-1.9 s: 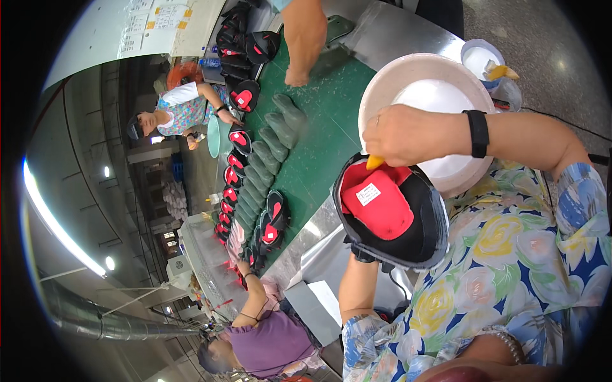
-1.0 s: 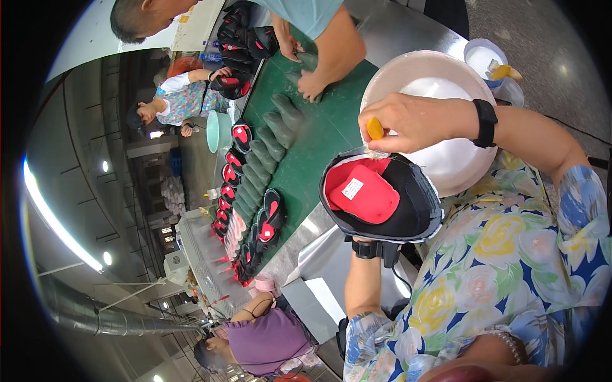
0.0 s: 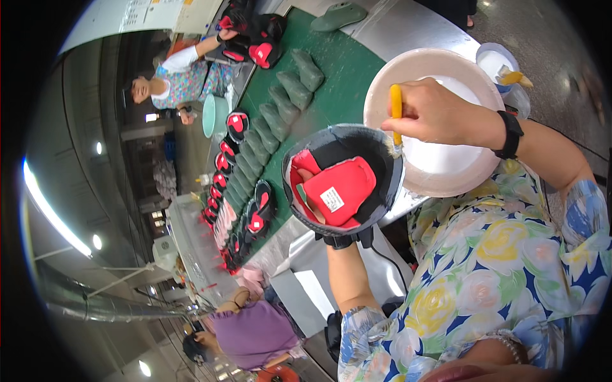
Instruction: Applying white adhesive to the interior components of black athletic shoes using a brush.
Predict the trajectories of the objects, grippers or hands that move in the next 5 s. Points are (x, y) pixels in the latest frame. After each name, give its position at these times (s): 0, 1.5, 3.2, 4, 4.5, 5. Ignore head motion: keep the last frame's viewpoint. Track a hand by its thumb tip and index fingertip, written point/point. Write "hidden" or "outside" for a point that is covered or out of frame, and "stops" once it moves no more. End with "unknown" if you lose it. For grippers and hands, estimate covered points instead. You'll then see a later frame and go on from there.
yellow-handled glue brush: (396, 115) (405, 154) (403, 146) (370, 91) (386, 98) (393, 116)
black shoe upper with red lining: (342, 180) (260, 198) stops
black shoe upper with red lining: hidden hidden (330, 182) (324, 184) (319, 148) (316, 154)
left hand: (306, 172)/(319, 154) (341, 319)/(339, 323) (332, 212)/(343, 211) (281, 182)/(283, 167) (308, 169)/(308, 153) (292, 162)/(288, 151)
right hand: (387, 131)/(403, 119) (397, 136)/(402, 133) (404, 155)/(405, 147) (375, 107)/(375, 95) (377, 103)/(392, 97) (386, 123)/(393, 113)

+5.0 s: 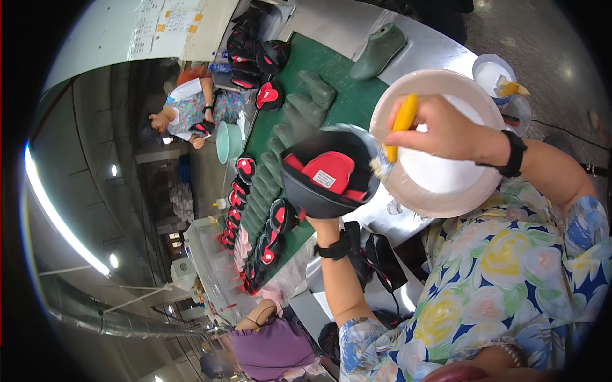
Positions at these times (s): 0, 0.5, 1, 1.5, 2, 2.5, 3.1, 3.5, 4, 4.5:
yellow-handled glue brush: (398, 134) (366, 181) (397, 149) (403, 152) (394, 144) (437, 138) (428, 143) (414, 148) (411, 130) (425, 113)
black shoe upper with red lining: (330, 174) (387, 212) (382, 203) (377, 206) (340, 192) (300, 205) (290, 217) stops
black shoe upper with red lining: (384, 260) (384, 260) (384, 260) (384, 260) (384, 260) (384, 260) (380, 263) (345, 210) (368, 208) (362, 206)
left hand: (308, 183)/(303, 172) (364, 198)/(374, 183) (346, 202)/(352, 189) (341, 197)/(343, 185) (324, 201)/(319, 197) (298, 217)/(291, 219) (376, 253)/(368, 226) (315, 208)/(317, 202) (346, 193)/(341, 189) (355, 206)/(350, 195)
right hand: (392, 142)/(398, 131) (376, 187)/(369, 181) (394, 157)/(396, 148) (404, 167)/(401, 155) (390, 155)/(399, 143) (436, 134)/(439, 129) (426, 143)/(430, 135) (412, 157)/(409, 145) (409, 135)/(399, 123) (412, 117)/(413, 114)

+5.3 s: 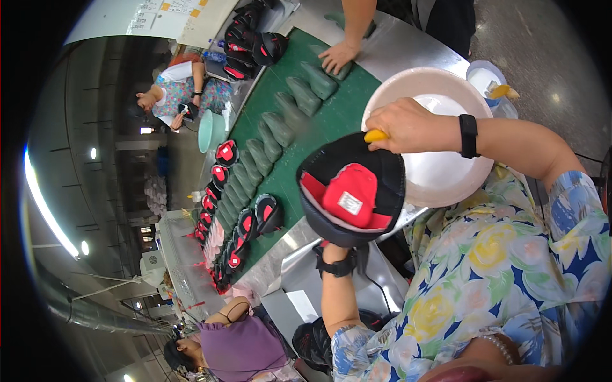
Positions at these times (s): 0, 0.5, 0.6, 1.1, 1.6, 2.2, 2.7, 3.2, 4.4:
yellow-handled glue brush: (375, 137) (405, 161) (411, 140) (399, 96) (393, 116) (399, 120) (371, 135) (373, 134) (442, 107)
black shoe upper with red lining: (351, 189) (317, 204) (328, 202) (347, 165) (332, 152) (348, 189) (369, 196) (364, 198) (273, 196)
left hand: (320, 206)/(305, 201) (299, 212)/(288, 204) (301, 201)/(290, 186) (313, 162)/(302, 141) (313, 172)/(286, 164) (337, 186)/(327, 168) (353, 189)/(342, 173) (333, 186)/(323, 173) (281, 209)/(270, 207)
right hand: (379, 149)/(384, 133) (414, 168)/(409, 159) (420, 152)/(414, 144) (393, 112)/(403, 97) (383, 118)/(397, 117) (394, 133)/(396, 117) (372, 151)/(373, 137) (378, 152)/(377, 137) (446, 106)/(443, 100)

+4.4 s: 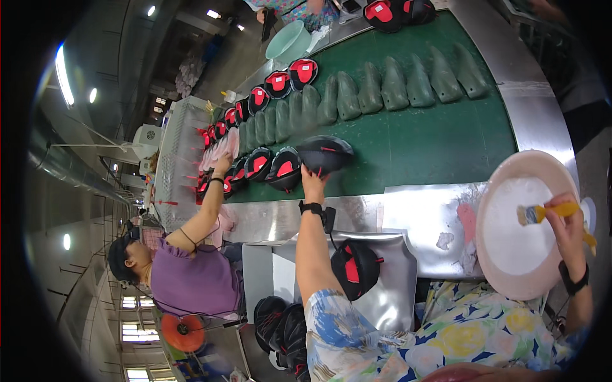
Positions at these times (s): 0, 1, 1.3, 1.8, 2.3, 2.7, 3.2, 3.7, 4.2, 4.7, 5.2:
yellow-handled glue brush: (547, 212) (507, 218) (512, 210) (532, 202) (550, 173) (527, 186) (526, 198) (539, 217) (510, 206) (534, 214) (510, 264)
black shoe upper with red lining: (325, 154) hidden hidden hidden hidden hidden hidden (465, 232) stops
black shoe upper with red lining: (356, 268) (361, 206) (394, 221) (379, 197) (419, 173) (424, 169) (424, 167) (434, 232) (444, 251) (441, 237) (416, 188)
left hand: (321, 168)/(308, 159) (343, 255)/(330, 231) (374, 265)/(373, 258) (374, 197)/(370, 171) (414, 187)/(407, 153) (418, 192)/(398, 161) (398, 175)/(369, 155) (432, 216)/(434, 191) (442, 224)/(442, 202) (418, 208)/(416, 186) (404, 206)/(402, 187)
right hand: (550, 214)/(553, 208) (505, 225)/(511, 220) (505, 217)/(512, 211) (523, 215)/(527, 207) (540, 181)/(548, 176) (525, 184)/(528, 184) (525, 199)/(521, 198) (530, 227)/(538, 215) (503, 221)/(510, 210) (529, 229)/(536, 216) (505, 273)/(516, 260)

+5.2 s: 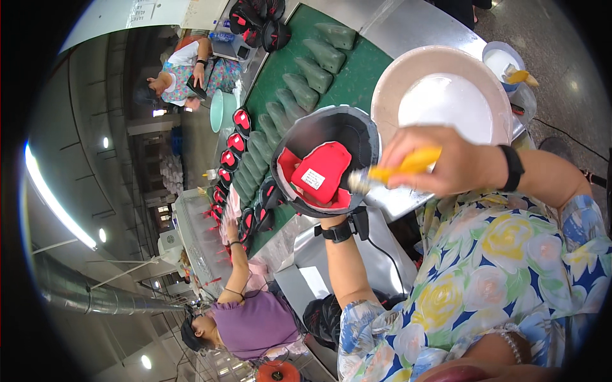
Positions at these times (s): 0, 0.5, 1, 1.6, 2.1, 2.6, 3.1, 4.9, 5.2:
yellow-handled glue brush: (394, 168) (387, 169) (444, 97) (428, 108) (440, 126) (446, 116) (420, 154) (396, 116) (379, 185)
black shoe upper with red lining: (327, 160) (330, 166) (283, 178) (277, 194) stops
black shoe upper with red lining: hidden hidden hidden hidden (269, 290) (331, 252) (327, 257) (370, 183) (410, 211)
stack of black shoe uppers: hidden hidden hidden hidden (269, 264) (329, 223) (333, 236) stops
left hand: (337, 176)/(330, 164) (332, 173)/(326, 162) (296, 186)/(284, 185) (313, 295)/(293, 302) (271, 287)/(257, 281) (341, 245)/(325, 242) (332, 268)/(323, 260) (356, 172)/(336, 153) (384, 180)/(374, 161)
right hand: (398, 179)/(396, 161) (391, 171)/(390, 157) (448, 95)/(446, 89) (429, 97)/(428, 91) (442, 124)/(438, 119) (444, 110)/(445, 104) (427, 160)/(425, 152) (394, 128)/(395, 113) (385, 192)/(378, 185)

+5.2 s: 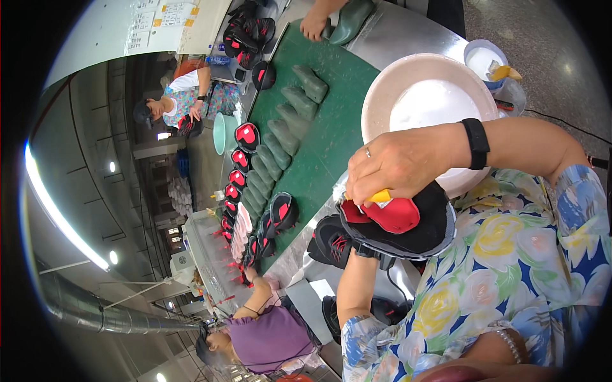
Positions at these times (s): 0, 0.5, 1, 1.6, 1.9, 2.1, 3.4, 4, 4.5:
yellow-handled glue brush: (368, 196) (391, 133) (359, 137) (402, 129) (429, 113) (430, 101) (427, 117) (413, 113) (392, 91)
black shoe upper with red lining: (283, 210) (283, 210) (283, 210) (283, 210) (283, 210) (272, 217) (263, 225) stops
black shoe upper with red lining: (397, 218) (381, 202) (372, 199) (284, 202) (280, 206) stops
black shoe upper with red lining: (332, 241) (332, 241) (332, 241) (332, 241) (332, 241) (332, 241) (337, 241) (338, 212) (338, 175)
left hand: (380, 189)/(369, 172) (355, 195)/(351, 181) (346, 195)/(345, 186) (296, 211)/(292, 206) (309, 219)/(310, 215) (288, 221)/(296, 223) (357, 250)/(357, 239) (312, 212)/(309, 203) (316, 171)/(320, 156)
right hand: (375, 201)/(367, 196) (392, 146)/(392, 135) (369, 149)/(369, 133) (402, 130)/(402, 120) (427, 110)/(428, 103) (427, 95)/(429, 88) (424, 118)/(425, 111) (420, 127)/(414, 119) (403, 100)/(392, 93)

